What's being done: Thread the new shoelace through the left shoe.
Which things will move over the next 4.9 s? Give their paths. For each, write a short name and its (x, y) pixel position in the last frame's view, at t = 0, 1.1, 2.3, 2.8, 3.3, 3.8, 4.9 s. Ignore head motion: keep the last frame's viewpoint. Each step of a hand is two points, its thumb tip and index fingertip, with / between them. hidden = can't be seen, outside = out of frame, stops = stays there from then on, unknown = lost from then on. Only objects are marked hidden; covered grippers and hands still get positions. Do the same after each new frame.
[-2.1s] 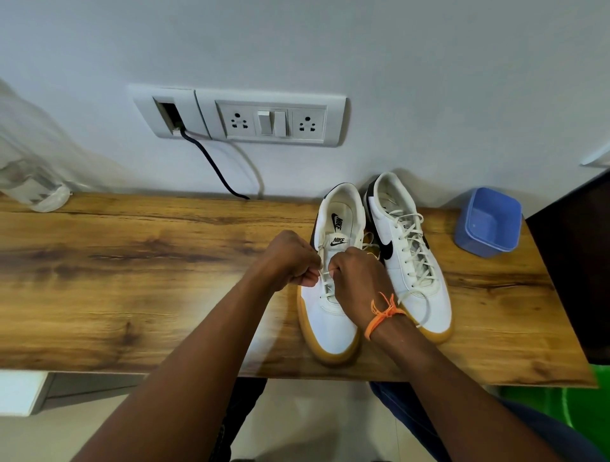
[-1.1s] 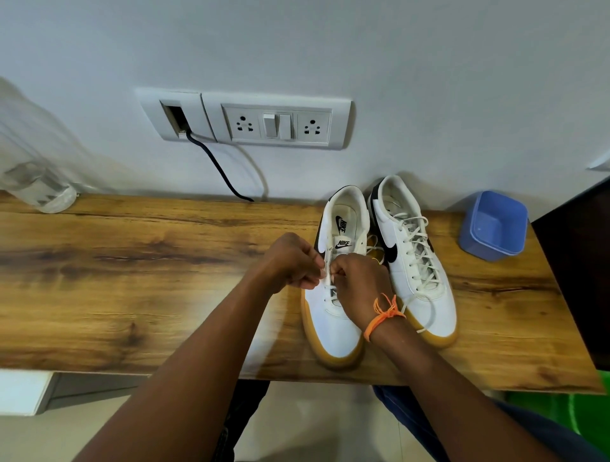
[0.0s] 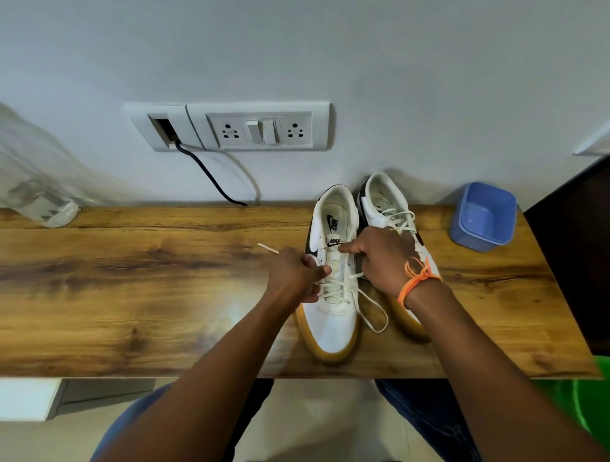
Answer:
white shoelace: (337, 286) (331, 285) (363, 254) (419, 265) (358, 259) (353, 232) (337, 275)
left hand: (326, 269)/(314, 272) (308, 253)/(298, 261) (370, 243)/(375, 236) (382, 310)/(373, 318) (380, 264)/(374, 273) (327, 244)/(327, 243) (339, 248)/(335, 249)
right hand: (363, 252)/(334, 242) (358, 252)/(333, 244) (372, 240)/(369, 238) (506, 181)/(471, 169) (374, 229)/(344, 215) (392, 221)/(389, 210) (344, 246)/(334, 229)

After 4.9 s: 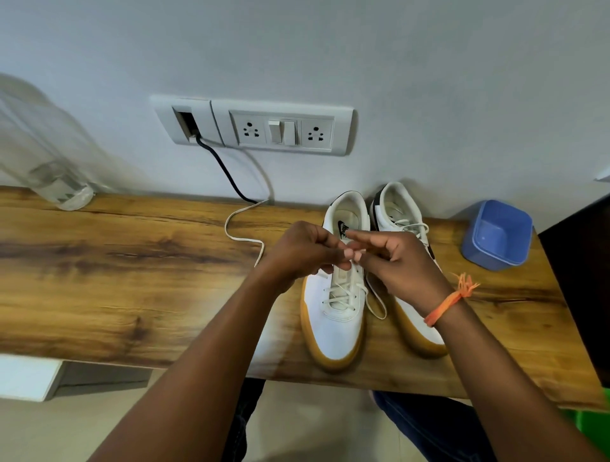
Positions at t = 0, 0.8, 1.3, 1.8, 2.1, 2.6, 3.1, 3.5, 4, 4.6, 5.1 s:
white shoelace: (345, 281) (335, 282) (332, 280) (326, 275) (307, 253) (337, 278) (328, 267) (333, 272) (334, 275) (330, 273) (333, 280)
left hand: (349, 254)/(346, 255) (324, 279)/(325, 278) (324, 275)/(324, 274) (300, 243)/(302, 252) (219, 187)/(225, 191) (331, 262)/(315, 275) (295, 214)/(296, 222) (311, 232)/(294, 259) (328, 256)/(322, 260) (310, 237)/(310, 257) (326, 289)/(311, 291)
right hand: (355, 253)/(346, 235) (339, 266)/(337, 253) (335, 266)/(333, 254) (334, 270)/(331, 255) (354, 267)/(343, 258) (370, 259)/(348, 252) (376, 266)/(347, 260) (375, 267)/(347, 259) (373, 266)/(347, 259) (356, 269)/(336, 253) (361, 277)/(350, 275)

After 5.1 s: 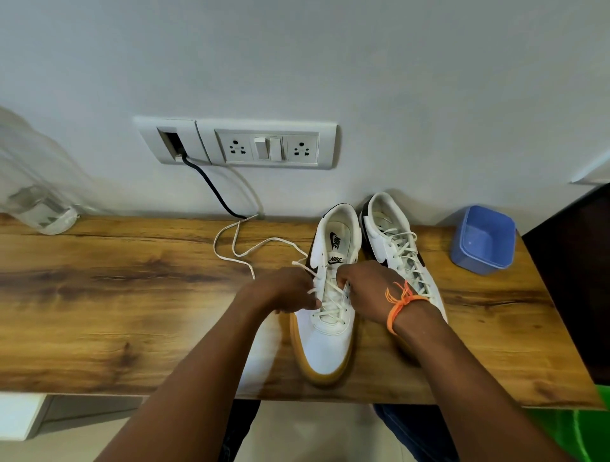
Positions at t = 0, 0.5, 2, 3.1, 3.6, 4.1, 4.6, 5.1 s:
white shoelace: (326, 293) (305, 251) (314, 272) (334, 277) (337, 286) (336, 293) stops
left hand: (319, 303)/(304, 305) (308, 211)/(321, 195) (261, 261)/(243, 274) (326, 266)/(330, 259) (347, 264)/(351, 262) (349, 270)/(344, 273) (331, 278)/(338, 275) (336, 283)/(342, 291)
right hand: (353, 289)/(342, 288) (309, 249)/(306, 250) (363, 264)/(363, 267) (354, 266)/(351, 264) (352, 256)/(357, 251) (355, 269)/(355, 262) (358, 290)/(358, 279) (359, 289)/(356, 281)

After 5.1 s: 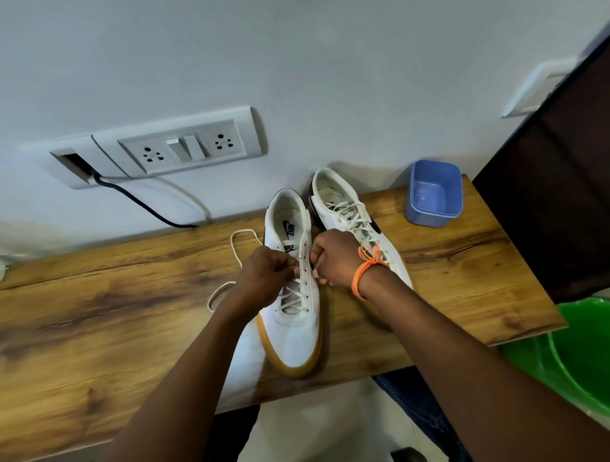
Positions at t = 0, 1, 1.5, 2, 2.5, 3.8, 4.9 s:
white shoelace: (295, 286) (294, 285) (294, 282) (293, 277) (293, 279) (298, 278) (273, 252)
left hand: (294, 272)/(299, 279) (294, 275)/(298, 273) (287, 273)/(298, 269) (271, 250)/(285, 236) (276, 255)/(287, 246) (273, 255)/(284, 249) (266, 222)/(282, 202)
right hand: (318, 271)/(313, 265) (304, 269)/(311, 272) (307, 258)/(318, 269) (346, 221)/(351, 233) (324, 259)/(327, 261) (344, 220)/(349, 206) (286, 216)/(276, 220)

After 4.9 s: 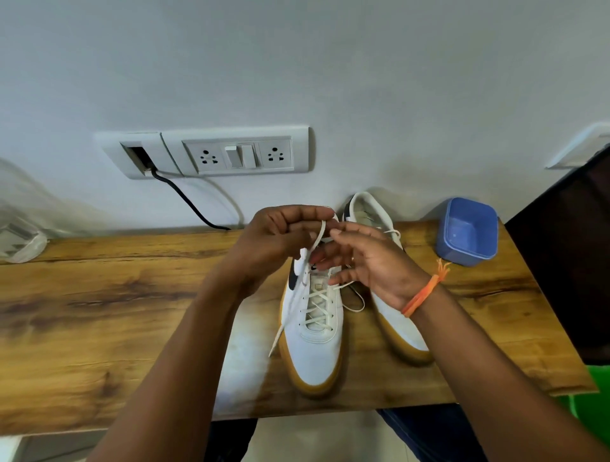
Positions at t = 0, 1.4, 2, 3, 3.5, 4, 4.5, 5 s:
white shoelace: (313, 267) (320, 276) (322, 280) (324, 294) (323, 293) (322, 296) (338, 280) (328, 293)
left hand: (311, 237)/(329, 220) (302, 235)/(299, 235) (322, 257)/(317, 249) (321, 274)/(327, 270) (325, 273)/(330, 266) (328, 279)/(327, 275) (328, 278)/(326, 278) (327, 281)/(327, 280)
right hand: (330, 234)/(319, 236) (353, 252)/(340, 250) (338, 263)/(332, 259) (341, 266)/(342, 265) (345, 276)/(337, 270) (336, 275)/(341, 279) (423, 227)/(410, 236) (339, 286)/(341, 276)

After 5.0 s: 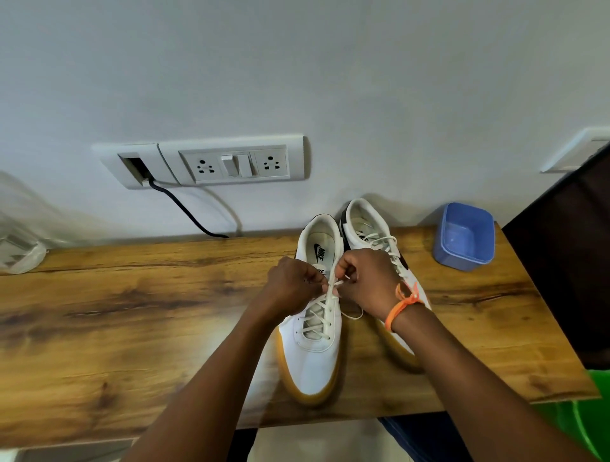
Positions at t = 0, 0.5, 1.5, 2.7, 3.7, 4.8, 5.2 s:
white shoelace: (324, 300) (335, 285) (332, 287) (337, 275) (367, 287) (325, 298) (309, 299)
left hand: (324, 288)/(324, 287) (316, 278)/(321, 281) (280, 270)/(309, 272) (340, 230)/(347, 245) (367, 319)/(364, 330) (316, 275)/(296, 290) (298, 280)/(296, 285)
right hand: (335, 292)/(338, 282) (425, 235)/(421, 229) (371, 258)/(377, 263) (373, 218)/(364, 235) (389, 213)/(377, 209) (322, 273)/(321, 272) (310, 278)/(312, 283)

